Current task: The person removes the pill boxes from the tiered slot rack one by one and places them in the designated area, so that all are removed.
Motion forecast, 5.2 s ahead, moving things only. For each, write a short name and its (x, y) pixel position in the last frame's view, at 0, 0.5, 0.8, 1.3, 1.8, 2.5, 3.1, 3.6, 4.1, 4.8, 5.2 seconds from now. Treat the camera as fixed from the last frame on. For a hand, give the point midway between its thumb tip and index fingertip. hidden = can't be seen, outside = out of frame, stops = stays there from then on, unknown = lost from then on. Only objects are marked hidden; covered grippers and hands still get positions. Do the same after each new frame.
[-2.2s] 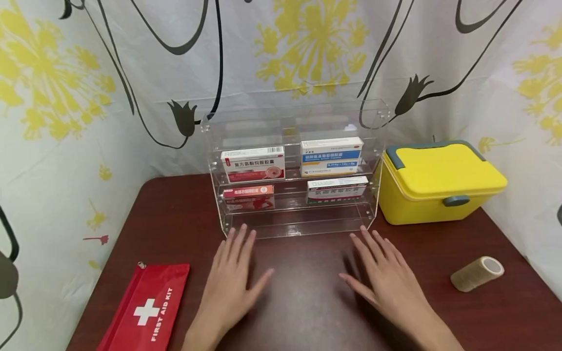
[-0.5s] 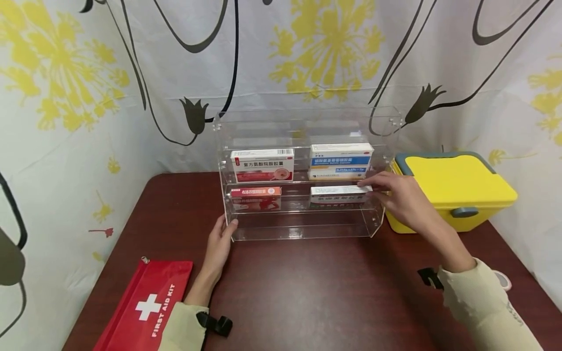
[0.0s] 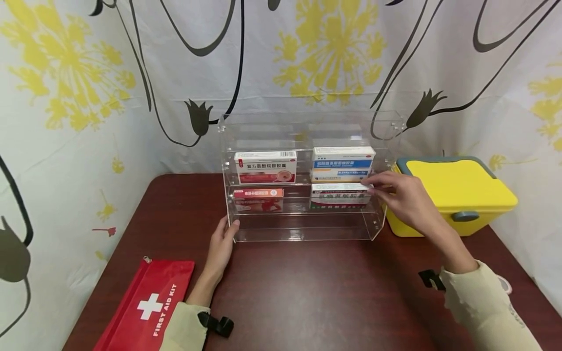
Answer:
white, green and magenta pill box: (341, 196) (345, 179) (347, 182) (346, 254) (346, 273) (347, 268) stops
right hand: (373, 189) (380, 171) (385, 175) (379, 235) (372, 255) (371, 252) (371, 252) (371, 251) (378, 247) (304, 201) (281, 195)

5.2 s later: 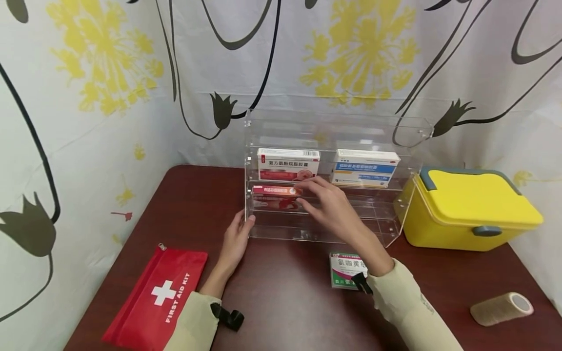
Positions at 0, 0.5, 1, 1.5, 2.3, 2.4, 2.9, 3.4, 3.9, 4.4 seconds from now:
small red-orange pill box: (275, 197) (274, 197) (278, 193) (281, 180) (284, 246) (284, 258) (283, 269) stops
right hand: (301, 194) (298, 193) (304, 186) (310, 175) (312, 231) (312, 242) (307, 253) (305, 252) (305, 252) (328, 243)

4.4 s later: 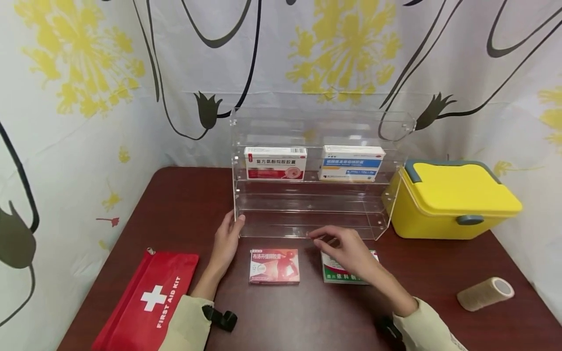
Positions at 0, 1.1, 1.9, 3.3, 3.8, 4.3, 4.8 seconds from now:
white and blue pill box: (351, 164) (351, 164) (351, 164) (351, 160) (359, 147) (368, 136) (373, 138)
right hand: (318, 240) (390, 160) (381, 158) (386, 150) (397, 138) (413, 128) (422, 131)

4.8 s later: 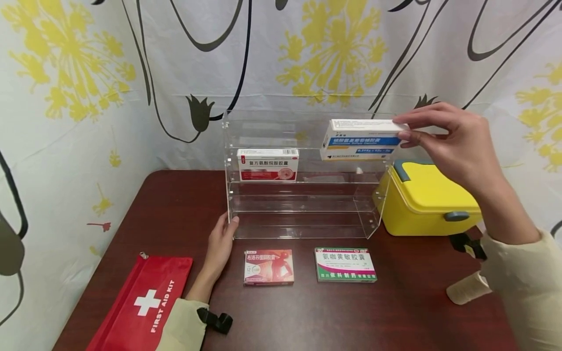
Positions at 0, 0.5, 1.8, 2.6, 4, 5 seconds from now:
white and blue pill box: (362, 139) (359, 170) (358, 309) (356, 315) stops
right hand: (408, 131) (405, 162) (387, 285) (379, 292) (387, 280) (335, 180)

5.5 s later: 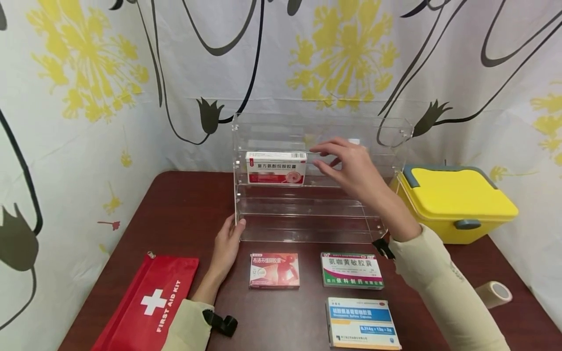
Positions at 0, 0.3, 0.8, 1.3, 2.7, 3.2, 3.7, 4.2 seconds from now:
white pill box with red band: (276, 168) (276, 168) (275, 169) (274, 168) (277, 189) (277, 298) (276, 320) (276, 320)
right hand: (317, 159) (306, 159) (301, 161) (304, 160) (314, 181) (308, 277) (305, 298) (303, 300)

